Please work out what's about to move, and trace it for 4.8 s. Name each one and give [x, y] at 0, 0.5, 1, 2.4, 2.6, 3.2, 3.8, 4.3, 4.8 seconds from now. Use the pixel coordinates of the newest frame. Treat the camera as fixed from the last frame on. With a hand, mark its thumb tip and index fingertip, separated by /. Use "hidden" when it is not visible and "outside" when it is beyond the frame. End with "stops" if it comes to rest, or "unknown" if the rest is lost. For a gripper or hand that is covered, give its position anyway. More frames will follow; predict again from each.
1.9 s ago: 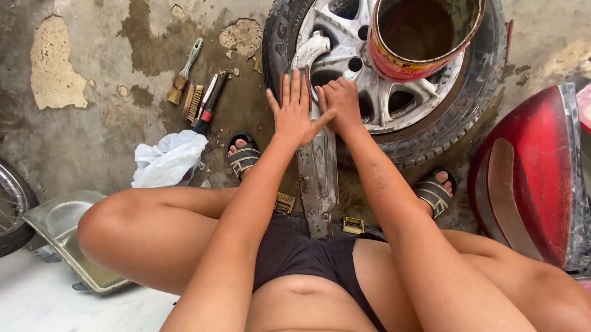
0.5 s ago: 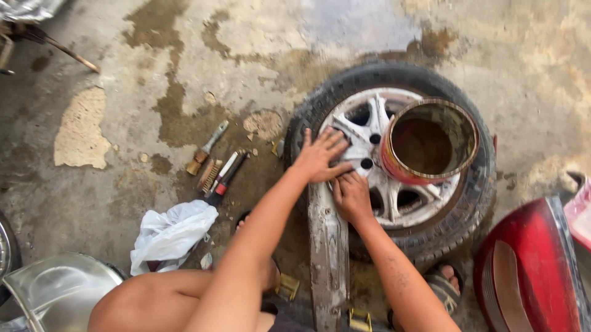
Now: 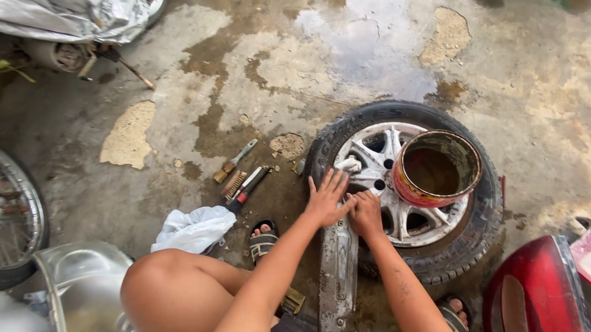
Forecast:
long worn silver metal guard: [339, 251] [338, 260] [336, 243] [335, 243] [334, 247] [336, 239] [339, 239] stops
small brown sanding block: hidden hidden [339, 173] [343, 177] [335, 196] [335, 185] [336, 175] [331, 181] [326, 204]
left hand: [356, 201]/[349, 177] [359, 230]/[345, 201] [363, 195]/[350, 170] [361, 209]/[354, 176] [357, 231]/[351, 194] [360, 198]/[352, 167] [360, 197]/[341, 169] [357, 207]/[337, 175] [350, 235]/[338, 200]
right hand: [348, 196]/[351, 205] [350, 195]/[356, 205] [355, 193]/[359, 197] [355, 193]/[358, 200] [354, 193]/[358, 200] [356, 195]/[357, 198] [357, 193]/[359, 198] [352, 191]/[355, 196] [422, 151]/[422, 162]

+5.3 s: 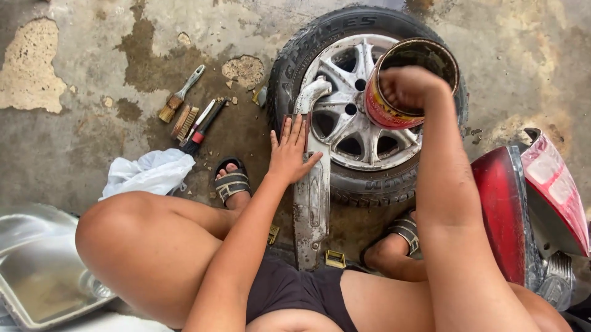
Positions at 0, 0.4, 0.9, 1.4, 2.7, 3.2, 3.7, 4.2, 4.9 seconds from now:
long worn silver metal guard: [311, 181] [315, 185] [314, 180] [314, 181] [352, 175] [359, 175] [367, 175] stops
small brown sanding block: [295, 129] [299, 142] [300, 130] [299, 130] [269, 143] [273, 142] [279, 123] [284, 114] [287, 115]
left hand: [321, 154]/[305, 121] [332, 164]/[307, 132] [333, 161]/[308, 124] [320, 149]/[308, 124] [284, 152]/[275, 132] [312, 162]/[286, 137] [312, 160]/[293, 123] [288, 127]/[294, 120] [292, 126]/[300, 111]
right hand: [383, 78]/[388, 89] [301, 118]/[305, 126] [321, 107]/[314, 106] [329, 112]/[324, 110] [313, 146]/[307, 143] [311, 151]/[310, 141] [311, 151]/[311, 140] [310, 150]/[311, 139] [313, 144]/[313, 132]

